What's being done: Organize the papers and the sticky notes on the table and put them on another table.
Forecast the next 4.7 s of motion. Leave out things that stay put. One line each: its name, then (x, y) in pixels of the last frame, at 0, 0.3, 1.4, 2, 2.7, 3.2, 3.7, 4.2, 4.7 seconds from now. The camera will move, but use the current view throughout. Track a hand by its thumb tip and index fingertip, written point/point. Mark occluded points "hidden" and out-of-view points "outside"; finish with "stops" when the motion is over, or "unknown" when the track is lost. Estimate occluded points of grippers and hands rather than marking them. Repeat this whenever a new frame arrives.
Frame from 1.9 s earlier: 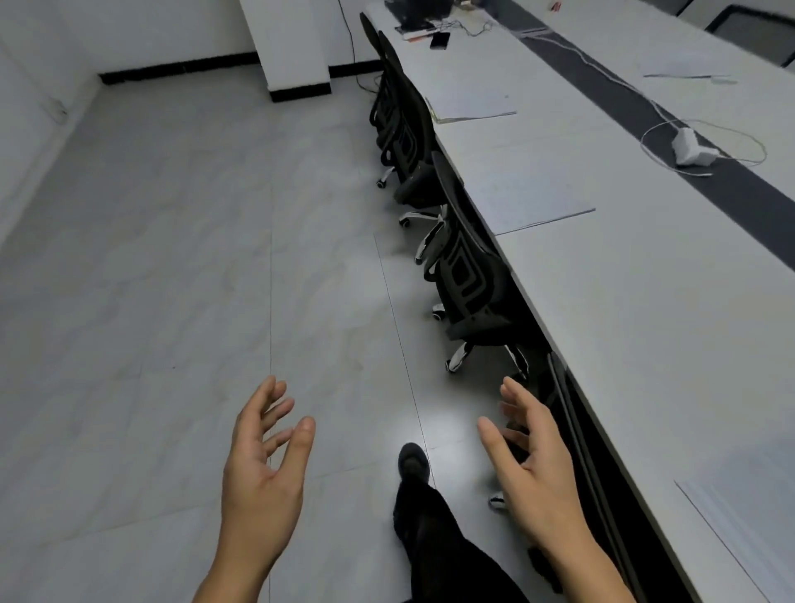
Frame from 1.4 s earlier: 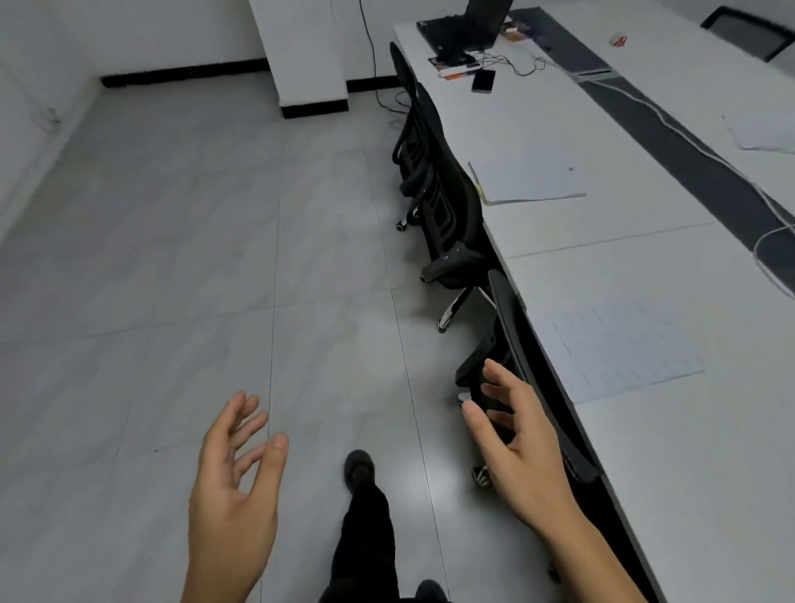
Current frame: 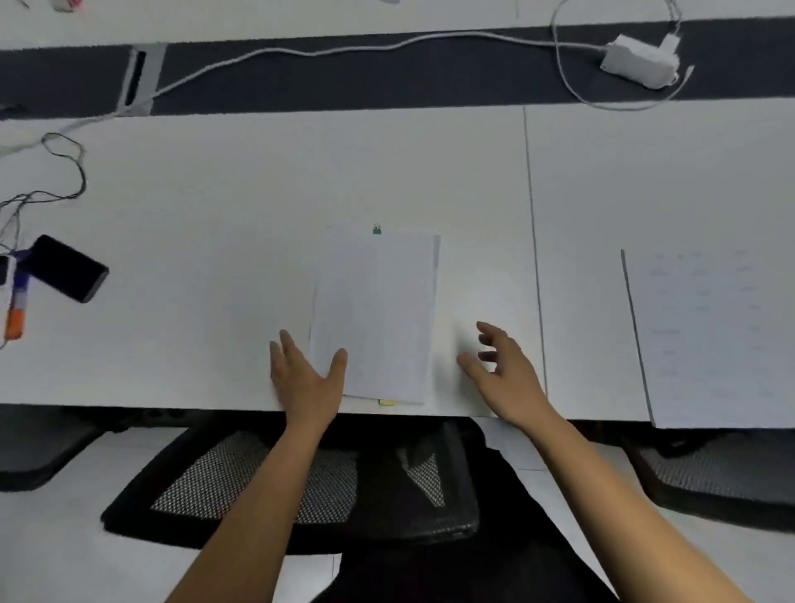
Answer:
blank paper stack with teal binder clip: (375, 316) (373, 310) (510, 344) (510, 342) (527, 238) (77, 407) outside outside outside
yellow sticky note pad: (388, 402) (388, 402) (392, 371) (389, 388) (242, 392) outside outside outside outside
left hand: (342, 348)/(281, 332) (346, 351)/(315, 336) (404, 396)/(374, 336) (394, 390)/(383, 371) (215, 392)/(191, 395) outside outside outside outside
right hand: (461, 355)/(478, 323) (407, 355)/(421, 355) (524, 413)/(529, 407) (533, 418)/(532, 404) (588, 380)/(595, 351) (193, 484)/(170, 473) outside outside outside

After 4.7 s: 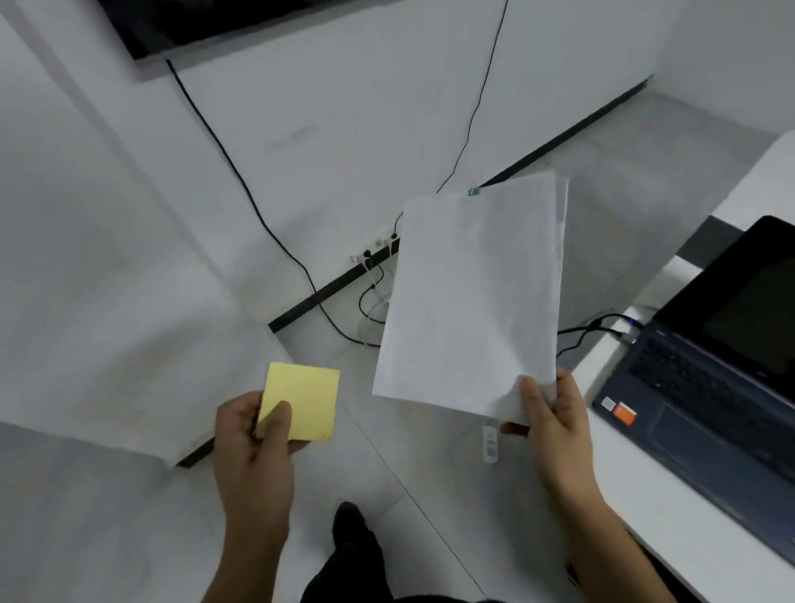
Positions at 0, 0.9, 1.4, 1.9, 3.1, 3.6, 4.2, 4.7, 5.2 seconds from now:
blank paper stack with teal binder clip: (475, 298) (648, 87) (736, 67) outside outside outside outside outside hidden
yellow sticky note pad: (299, 402) (529, 73) (657, 44) (788, 60) outside outside outside outside hidden
left hand: (278, 403)/(272, 399) (526, 64)/(530, 47) (650, 40)/(658, 26) (794, 49)/(794, 44) outside outside outside outside outside
right hand: (528, 381)/(525, 368) (646, 130)/(652, 122) (721, 94)/(728, 88) outside outside (782, 163)/outside outside outside (684, 45)/(661, 60)

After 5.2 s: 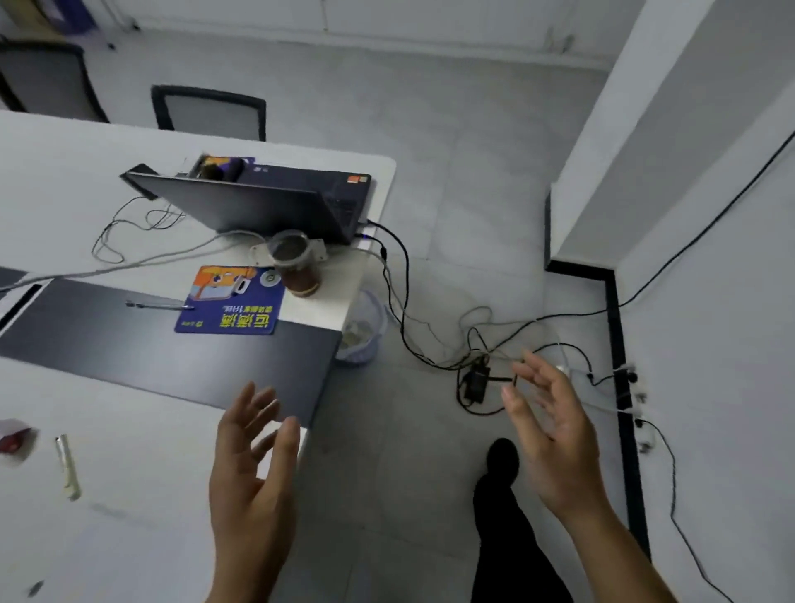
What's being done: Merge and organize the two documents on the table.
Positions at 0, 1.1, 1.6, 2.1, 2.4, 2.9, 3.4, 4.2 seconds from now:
left hand: (292, 430)/(259, 383) (451, 66)/(437, 53) (358, 11)/(342, 2) outside outside outside outside outside
right hand: (510, 392)/(520, 353) (523, 69)/(526, 57) outside outside outside outside outside outside

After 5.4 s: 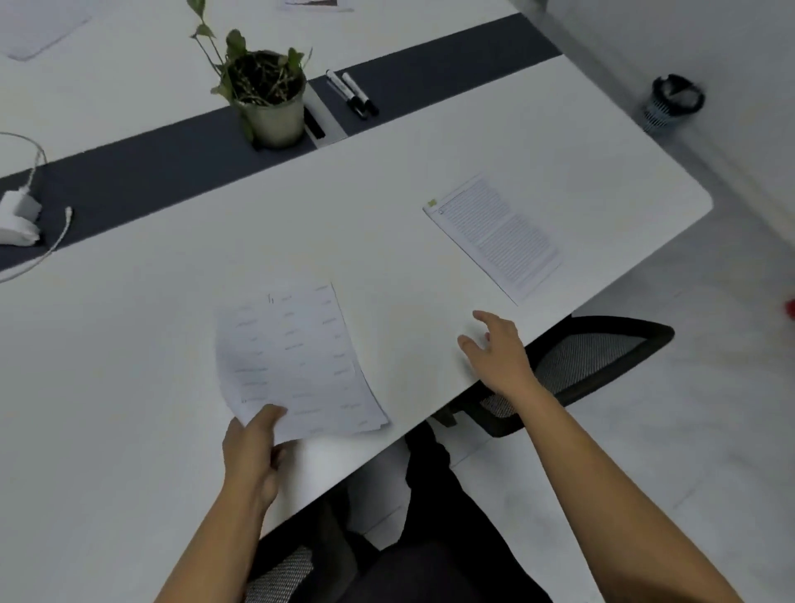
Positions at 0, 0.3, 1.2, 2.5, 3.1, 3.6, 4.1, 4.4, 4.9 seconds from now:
handwritten sheets with paper clip: (298, 361) (324, 340) (336, 330) hidden hidden hidden hidden hidden hidden
printed document with yellow binder clip: (493, 236) (494, 232) (428, 298) outside hidden hidden hidden hidden hidden
left hand: (285, 411)/(275, 400) (340, 387)/(317, 390) (349, 381)/(331, 373) unknown
right hand: (462, 335)/(476, 311) (525, 253)/(535, 230) (473, 323)/(467, 313) outside unknown

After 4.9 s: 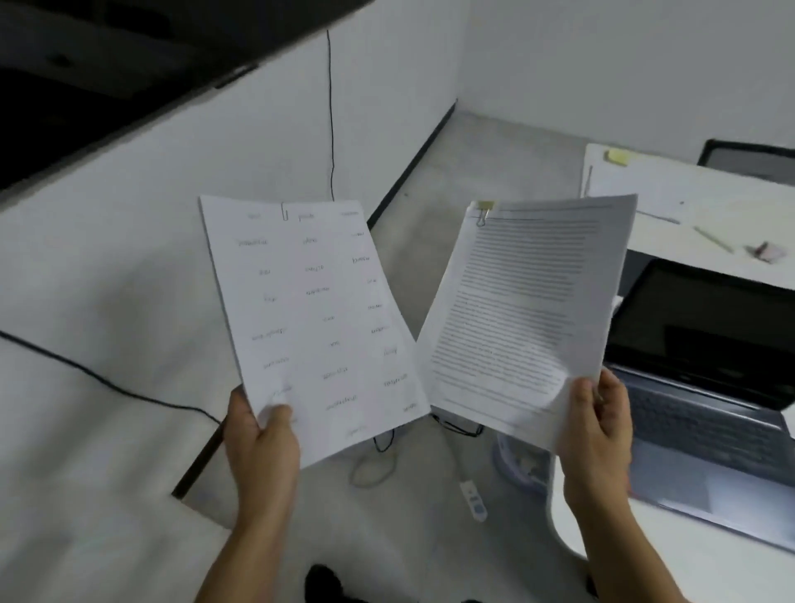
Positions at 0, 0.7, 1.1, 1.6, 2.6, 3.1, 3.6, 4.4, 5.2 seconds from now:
handwritten sheets with paper clip: (316, 323) (397, 172) (422, 137) (507, 102) (647, 143) (669, 170) (658, 177) (614, 229) (630, 241)
printed document with yellow binder clip: (522, 317) (524, 188) (523, 131) (563, 85) (642, 173) (638, 186) (634, 189) hidden hidden
left hand: (281, 406)/(275, 374) (371, 184)/(373, 164) (402, 128)/(405, 111) (476, 69)/(483, 58) (630, 88)/(639, 86) (664, 106)/(674, 107) (659, 111)/(671, 114) (626, 158)/(631, 167) (652, 70)/(665, 63)
right hand: (585, 381)/(581, 365) (548, 235)/(547, 223) (541, 160)/(540, 152) (565, 101)/(569, 95) (630, 179)/(632, 187) (630, 187)/(630, 198) (623, 189)/(621, 205) (614, 187)/(622, 203) (672, 105)/(691, 110)

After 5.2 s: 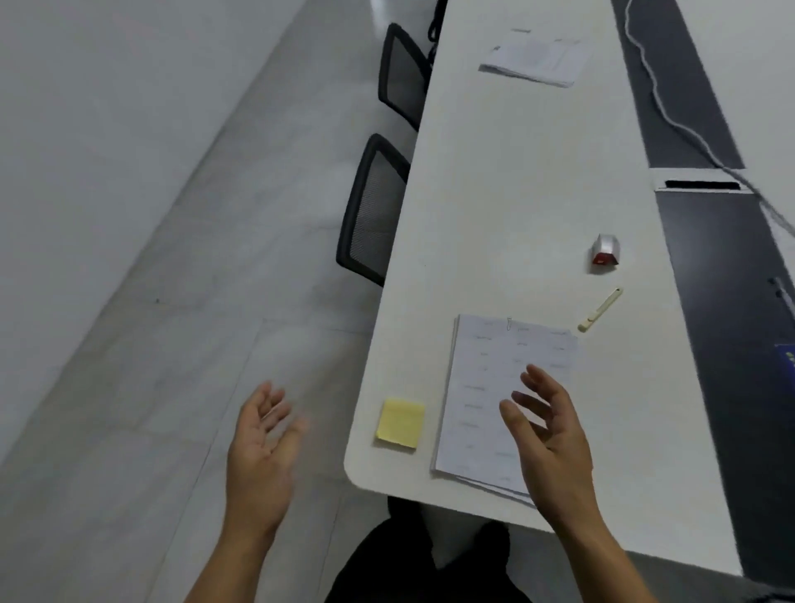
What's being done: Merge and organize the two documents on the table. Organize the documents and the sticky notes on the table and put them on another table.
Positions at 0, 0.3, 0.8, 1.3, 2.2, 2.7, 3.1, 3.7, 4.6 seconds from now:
printed document with teal binder clip: (535, 58) (535, 58) (535, 58) (535, 58) (535, 58) (535, 58) (530, 69) (471, 86) (459, 85)
green sticky note pad: (520, 32) (520, 32) (520, 32) (520, 32) (520, 32) (520, 32) (516, 34) (495, 55) (461, 58)
left hand: (301, 415)/(274, 376) (171, 451)/(134, 417) (36, 318)/(16, 293) (165, 140)/(160, 120) outside outside (489, 11)/(506, 12) (489, 25)/(502, 32) (457, 33)/(469, 31)
right hand: (507, 402)/(527, 365) (361, 397)/(368, 360) (157, 278)/(189, 243) (261, 153)/(278, 138) outside outside (478, 49)/(497, 55) (480, 39)/(491, 53) (438, 64)/(437, 84)

